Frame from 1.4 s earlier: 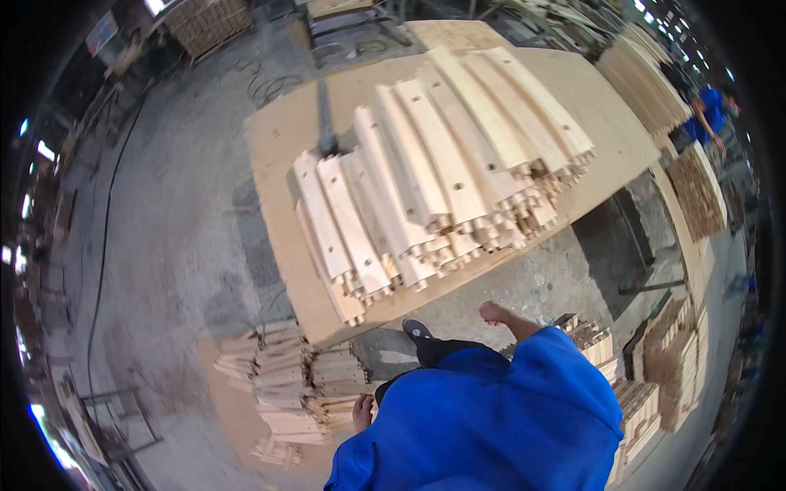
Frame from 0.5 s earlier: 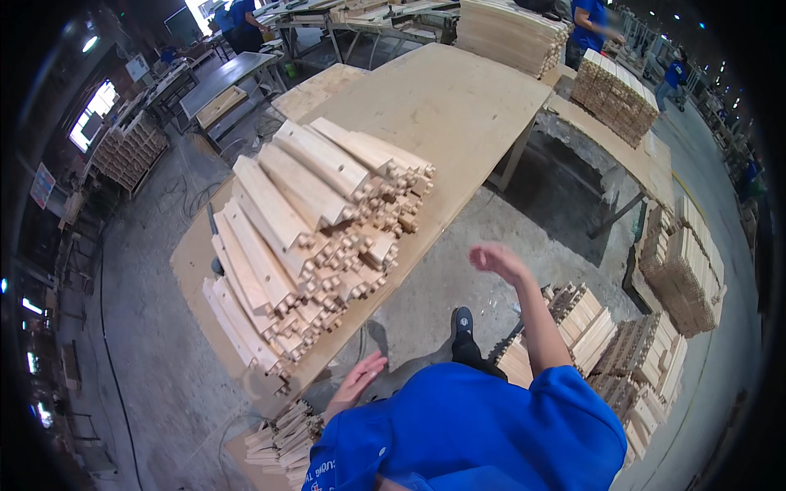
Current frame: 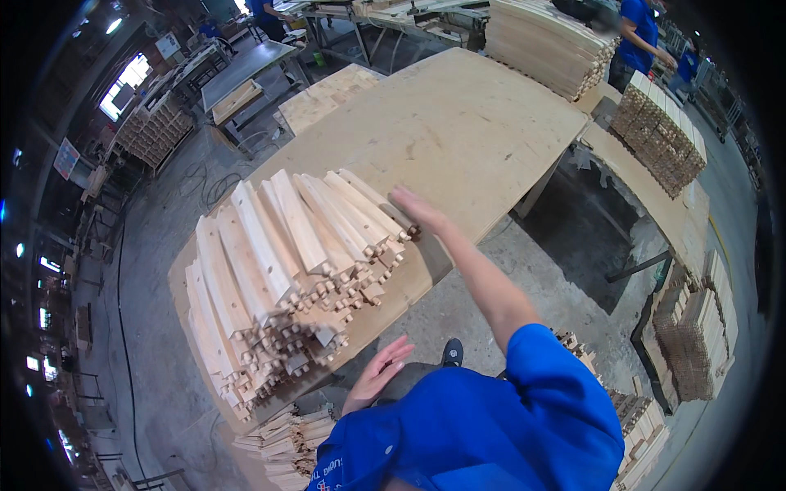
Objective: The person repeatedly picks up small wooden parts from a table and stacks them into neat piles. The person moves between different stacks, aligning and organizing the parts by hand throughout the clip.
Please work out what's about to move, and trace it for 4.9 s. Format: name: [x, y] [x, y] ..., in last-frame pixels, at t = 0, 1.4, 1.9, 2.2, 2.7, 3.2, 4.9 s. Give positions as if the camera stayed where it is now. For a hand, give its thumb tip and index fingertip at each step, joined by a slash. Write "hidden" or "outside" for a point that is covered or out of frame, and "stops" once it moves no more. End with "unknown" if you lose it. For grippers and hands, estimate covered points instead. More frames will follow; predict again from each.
bundle of wooden slats: hidden [506, 435] [506, 435] [506, 435] [506, 435] [506, 435] [474, 431]
left hand: [404, 363]/[407, 337] [428, 313]/[432, 299] [461, 364]/[471, 346] [480, 396]/[491, 376] [490, 431]/[508, 415] [497, 436]/[515, 425] [473, 422]/[477, 415]
right hand: [399, 191]/[397, 190] [450, 449]/[445, 449] [558, 453]/[560, 441] unknown

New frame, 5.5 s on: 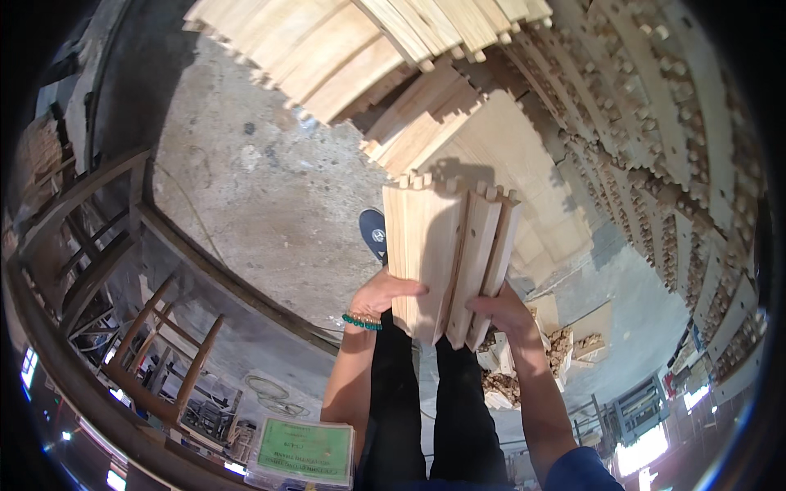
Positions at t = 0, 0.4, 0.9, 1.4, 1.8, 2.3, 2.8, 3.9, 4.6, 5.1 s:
bundle of wooden slats: [447, 260] [406, 387] outside outside outside outside outside outside outside outside
left hand: [423, 289]/[431, 257] [352, 429]/[391, 367] outside unknown
right hand: [470, 300]/[464, 268] [487, 462]/[425, 412] unknown

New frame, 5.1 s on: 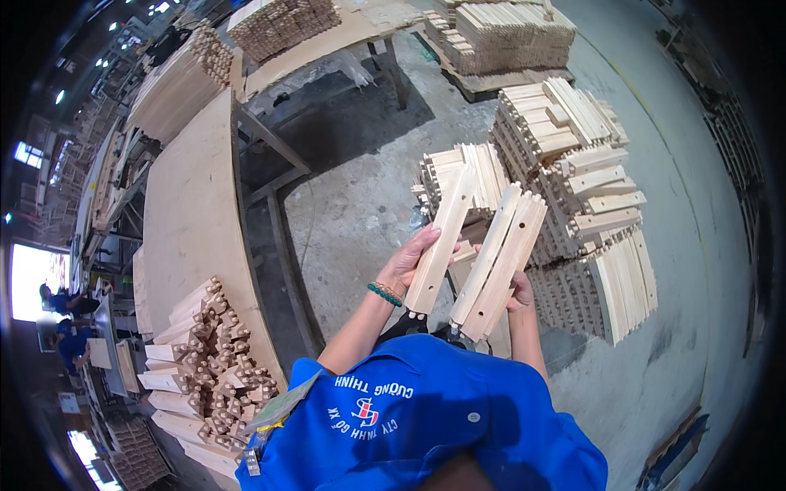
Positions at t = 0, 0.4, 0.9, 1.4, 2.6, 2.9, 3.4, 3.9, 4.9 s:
bundle of wooden slats: [479, 255] [481, 256] [482, 260] [486, 264] [477, 275] [482, 273] [486, 274] [475, 273] [397, 244]
left hand: [437, 229]/[451, 225] [437, 229]/[452, 225] [422, 224]/[444, 228] [437, 240]/[462, 231] [437, 274]/[464, 268] [423, 256]/[462, 238] [429, 249]/[472, 243] [434, 254]/[471, 248] [363, 245]/[396, 238]
right hand: [514, 275]/[489, 242] [511, 274]/[488, 242] [514, 277]/[492, 243] [513, 277]/[493, 255] [495, 287]/[496, 252] [529, 289]/[506, 257] [530, 276]/[509, 250] [509, 278]/[502, 252] [415, 246]/[412, 234]

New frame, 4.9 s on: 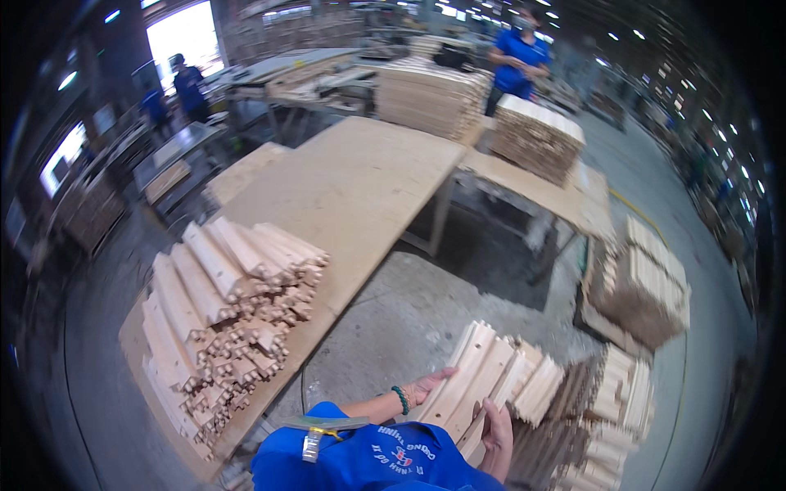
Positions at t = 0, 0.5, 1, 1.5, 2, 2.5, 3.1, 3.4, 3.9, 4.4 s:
bundle of wooden slats: [473, 387] [427, 328] [400, 318] [367, 349] [318, 411] [275, 477] outside outside outside outside
left hand: [454, 366]/[473, 382] [419, 328]/[431, 329] [394, 327]/[398, 320] [383, 365]/[362, 345] [334, 428]/[316, 409] outside/[281, 473] outside outside outside outside
right hand: [485, 401]/[485, 390] [439, 340]/[444, 327] [415, 326]/[409, 310] [387, 353]/[375, 343] [336, 409]/[321, 397] [287, 476]/[274, 460] outside/[261, 486] outside/[271, 490] outside outside

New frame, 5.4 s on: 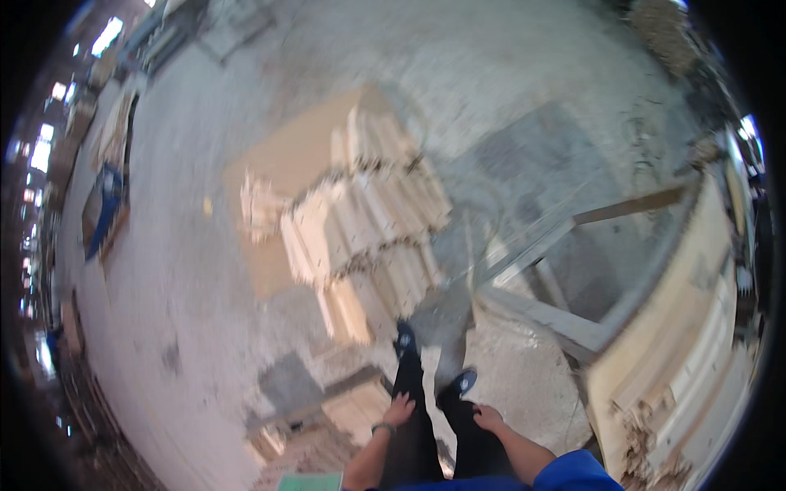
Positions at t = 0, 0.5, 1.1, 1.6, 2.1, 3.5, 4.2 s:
left hand: [416, 393]/[405, 381] [417, 420]/[411, 409] [426, 401]/[416, 394] [494, 418]/[483, 412] [558, 483]/[551, 481] [541, 485]/[541, 479] [512, 489]/[510, 483]
right hand: [470, 412]/[469, 406] [519, 420]/[518, 410] [510, 447]/[510, 441] [483, 483]/[481, 483] outside [411, 474]/[412, 468] [401, 471]/[401, 465]

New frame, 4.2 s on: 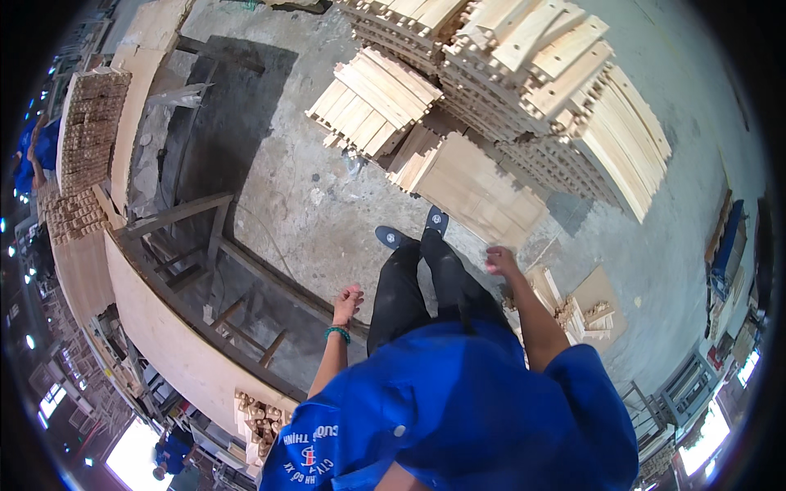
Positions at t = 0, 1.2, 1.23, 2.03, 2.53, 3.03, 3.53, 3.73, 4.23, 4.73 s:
bundle of wooden slats: [413, 160] [413, 160] [413, 160] [419, 159] [416, 163] [420, 186] [357, 191] [325, 203] [258, 273] [258, 306]
left hand: [358, 286]/[360, 282] [407, 175]/[396, 172] [409, 178]/[398, 174] [416, 183]/[407, 180] [431, 162]/[422, 155] [416, 194]/[426, 195] [344, 237]/[371, 218] [321, 247]/[350, 221] [258, 285]/[285, 224] [254, 320]/[264, 253]
right hand: [487, 254]/[485, 249] [444, 198]/[447, 196] [445, 193]/[450, 191] [440, 172]/[442, 172] [439, 164]/[437, 167] [446, 213]/[445, 212] [402, 210]/[402, 201] [386, 214]/[383, 194] [323, 200]/[312, 213] [292, 188]/[283, 230]

